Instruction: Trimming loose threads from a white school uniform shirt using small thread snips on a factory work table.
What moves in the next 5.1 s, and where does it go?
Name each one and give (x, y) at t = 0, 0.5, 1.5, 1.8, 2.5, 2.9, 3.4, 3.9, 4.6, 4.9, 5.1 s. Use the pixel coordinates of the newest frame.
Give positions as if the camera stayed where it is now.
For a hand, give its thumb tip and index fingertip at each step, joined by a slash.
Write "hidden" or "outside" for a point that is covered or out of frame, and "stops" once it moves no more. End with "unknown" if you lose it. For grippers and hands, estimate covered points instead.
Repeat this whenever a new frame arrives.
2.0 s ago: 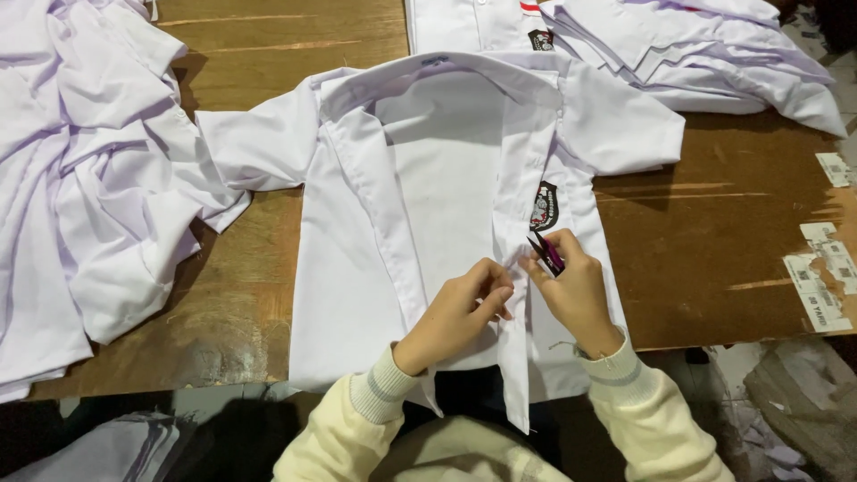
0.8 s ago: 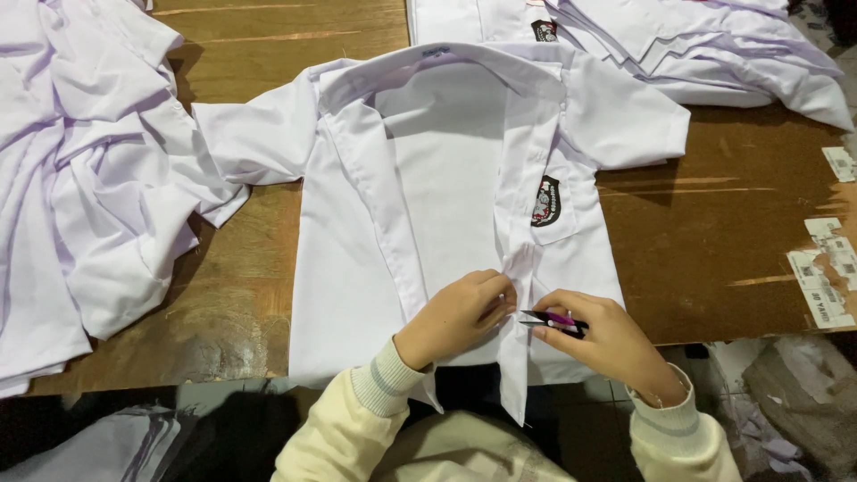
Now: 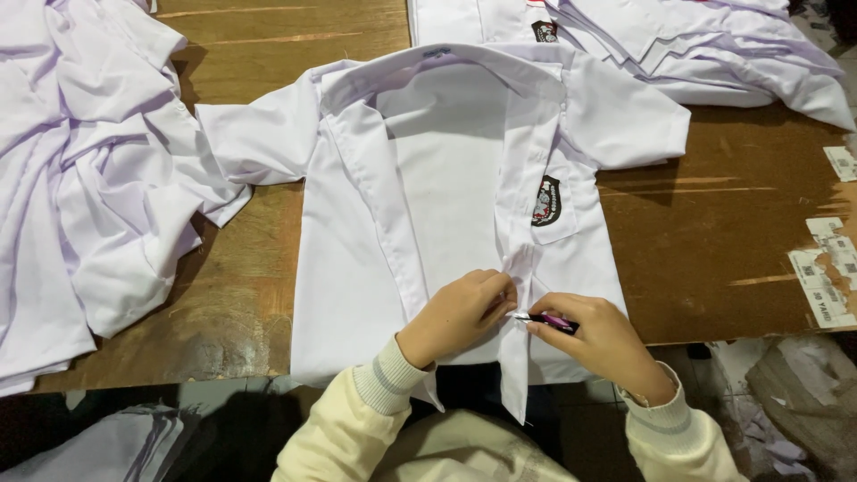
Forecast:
purple and black thread snips: (546, 320) (552, 318) (559, 269) (554, 261) (556, 262) (607, 230) (531, 199) (531, 202) (536, 195) stops
left hand: (512, 305)/(505, 301) (511, 301)/(504, 299) (259, 370)/(260, 367) (170, 402)/(191, 406) (173, 367)/(168, 381) (295, 231)/(294, 201) (463, 269)/(466, 226) (453, 357)/(457, 347) (471, 328)/(465, 324) (460, 300)/(449, 298) (458, 280)/(454, 273)
right hand: (530, 328)/(529, 313) (535, 323)/(531, 314) (551, 271)/(549, 262) (551, 267)/(550, 260) (553, 266)/(550, 260) (573, 237)/(575, 232) (509, 213)/(520, 208) (506, 226)/(528, 214) stops

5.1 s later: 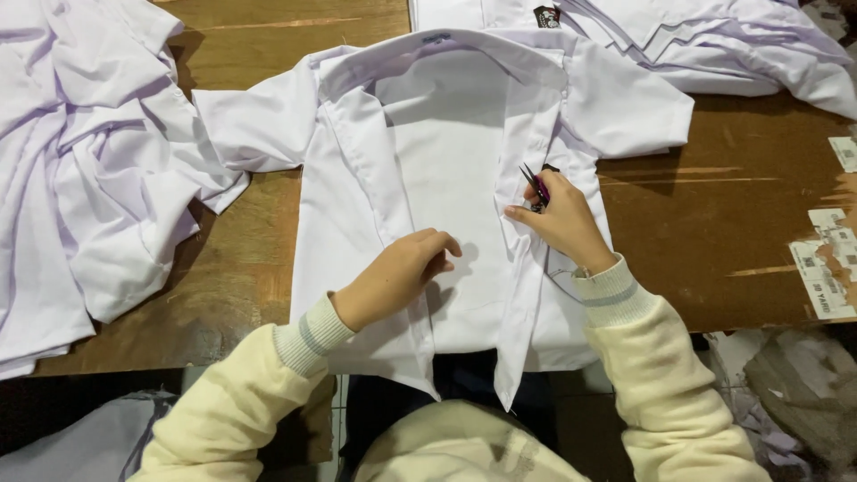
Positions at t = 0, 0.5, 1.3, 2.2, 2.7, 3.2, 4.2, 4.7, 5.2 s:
left hand: (455, 270)/(451, 263) (471, 307)/(462, 297) (487, 293)/(484, 289) (478, 222)/(469, 216) (507, 173)/(501, 167) (496, 164)/(491, 160) (156, 366)/(170, 352) (150, 417)/(122, 417) (152, 409)/(157, 416)

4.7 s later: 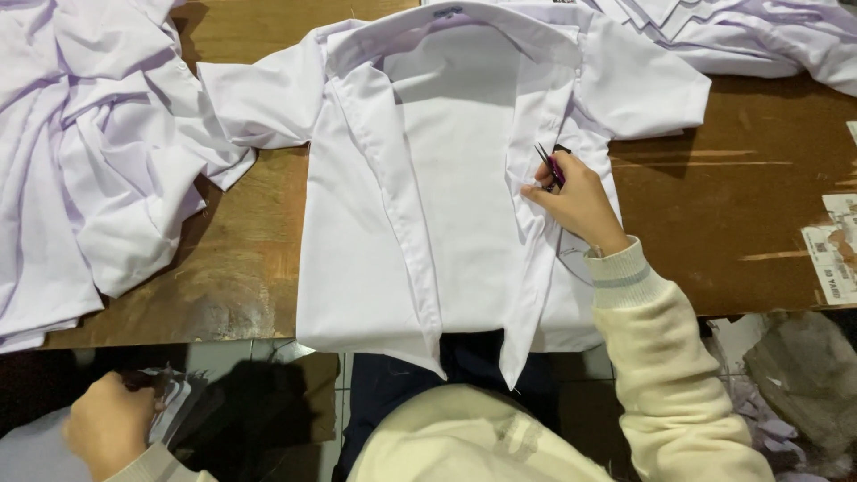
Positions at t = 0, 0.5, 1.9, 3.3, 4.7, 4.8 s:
purple and black thread snips: (552, 166) (551, 169) outside (626, 30) (639, 18) (636, 19)
white short-sleeved uniform shirt: (458, 177) (459, 179) (470, 168) (475, 149) (476, 164) (475, 166)
left hand: (159, 394)/(131, 393) (162, 384)/(167, 392) outside (448, 37)/(452, 11) (581, 65)/(574, 37) (577, 68)/(568, 37)
right hand: (525, 188)/(542, 183) (525, 189)/(542, 185) (593, 4)/outside (587, 38)/(622, 44) (598, 40)/(636, 29) (597, 42)/(630, 33)

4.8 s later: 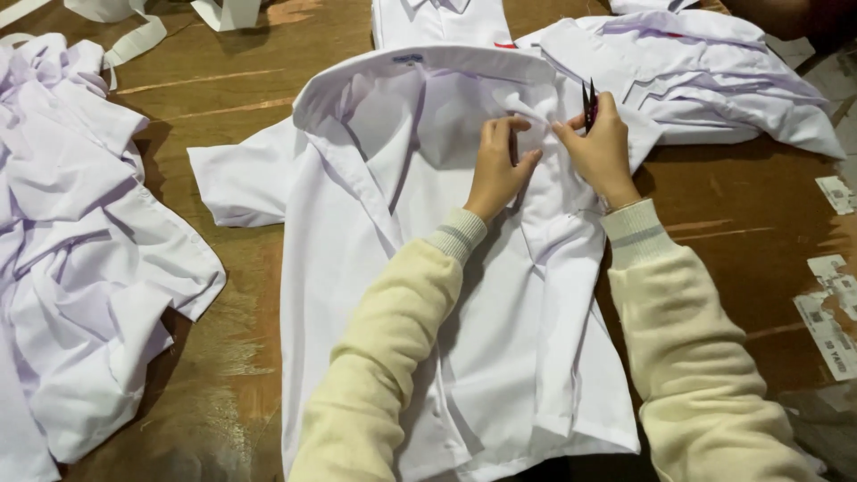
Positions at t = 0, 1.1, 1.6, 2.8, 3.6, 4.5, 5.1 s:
purple and black thread snips: (589, 104) (581, 115) (560, 134) (542, 139) (542, 136) (588, 101) (582, 105)
left hand: (539, 152)/(526, 125) (525, 146)/(526, 133) (524, 133)/(521, 130) (522, 133)/(519, 134) (521, 132)/(518, 133) (515, 116)/(519, 119) (491, 88)/(489, 88)
right hand: (555, 127)/(585, 116) (557, 130)/(579, 119) (544, 143)/(556, 120) (544, 144)/(549, 134) (547, 138)/(552, 133) (569, 100)/(579, 100) (564, 107)/(575, 105)

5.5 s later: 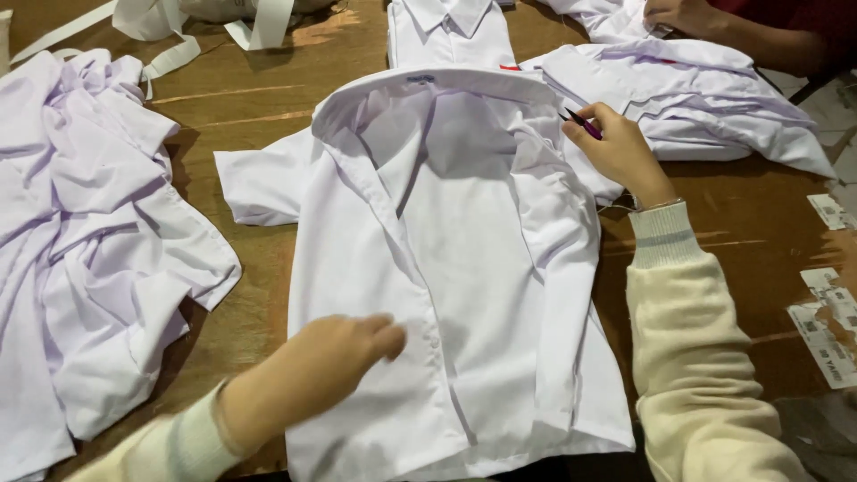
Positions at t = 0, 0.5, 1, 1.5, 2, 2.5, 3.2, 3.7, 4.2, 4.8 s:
purple and black thread snips: (584, 125) (589, 128) (587, 172) (592, 176) (598, 187) (597, 171) (581, 176) (588, 178) (588, 177) (565, 180)
right hand: (564, 122)/(576, 121) (567, 130)/(586, 133) (562, 186)/(580, 178) (574, 185)/(582, 175) (576, 198)/(592, 178) (580, 169)/(577, 178) (562, 173)/(564, 186) (574, 178)/(575, 181) (572, 179)/(595, 156) (562, 191)/(567, 169)

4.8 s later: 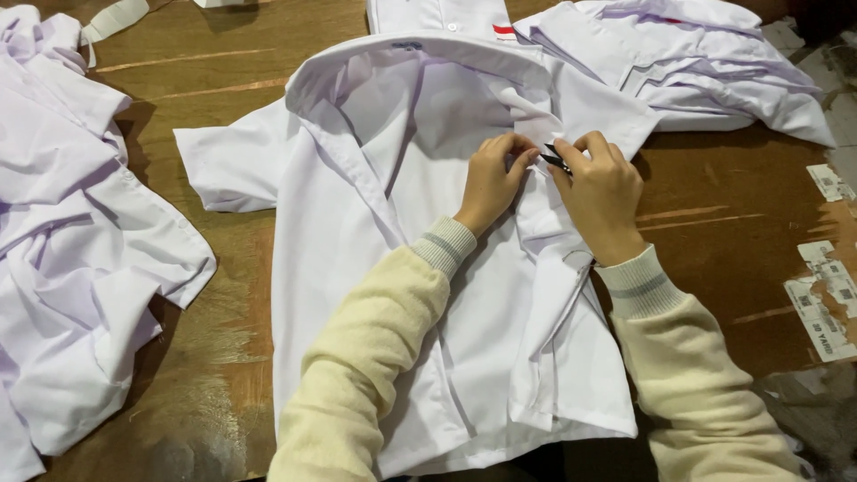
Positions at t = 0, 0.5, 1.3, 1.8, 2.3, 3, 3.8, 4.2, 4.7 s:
purple and black thread snips: (557, 159) (555, 156) (554, 154) (632, 121) (605, 144) (600, 142) (593, 148) stops
left hand: (538, 151)/(533, 150) (541, 152)/(536, 152) (541, 153)/(536, 153) (521, 125)/(518, 130) (323, 393)/(288, 416) outside (464, 189)/(463, 181) (471, 187)/(464, 182) (460, 166)/(455, 171)
right hand: (553, 172)/(559, 147) (553, 167)/(556, 150) (556, 163)/(560, 154) (630, 126)/(626, 125) (611, 146)/(600, 157) (606, 144)/(595, 156) (600, 147)/(587, 162) stops

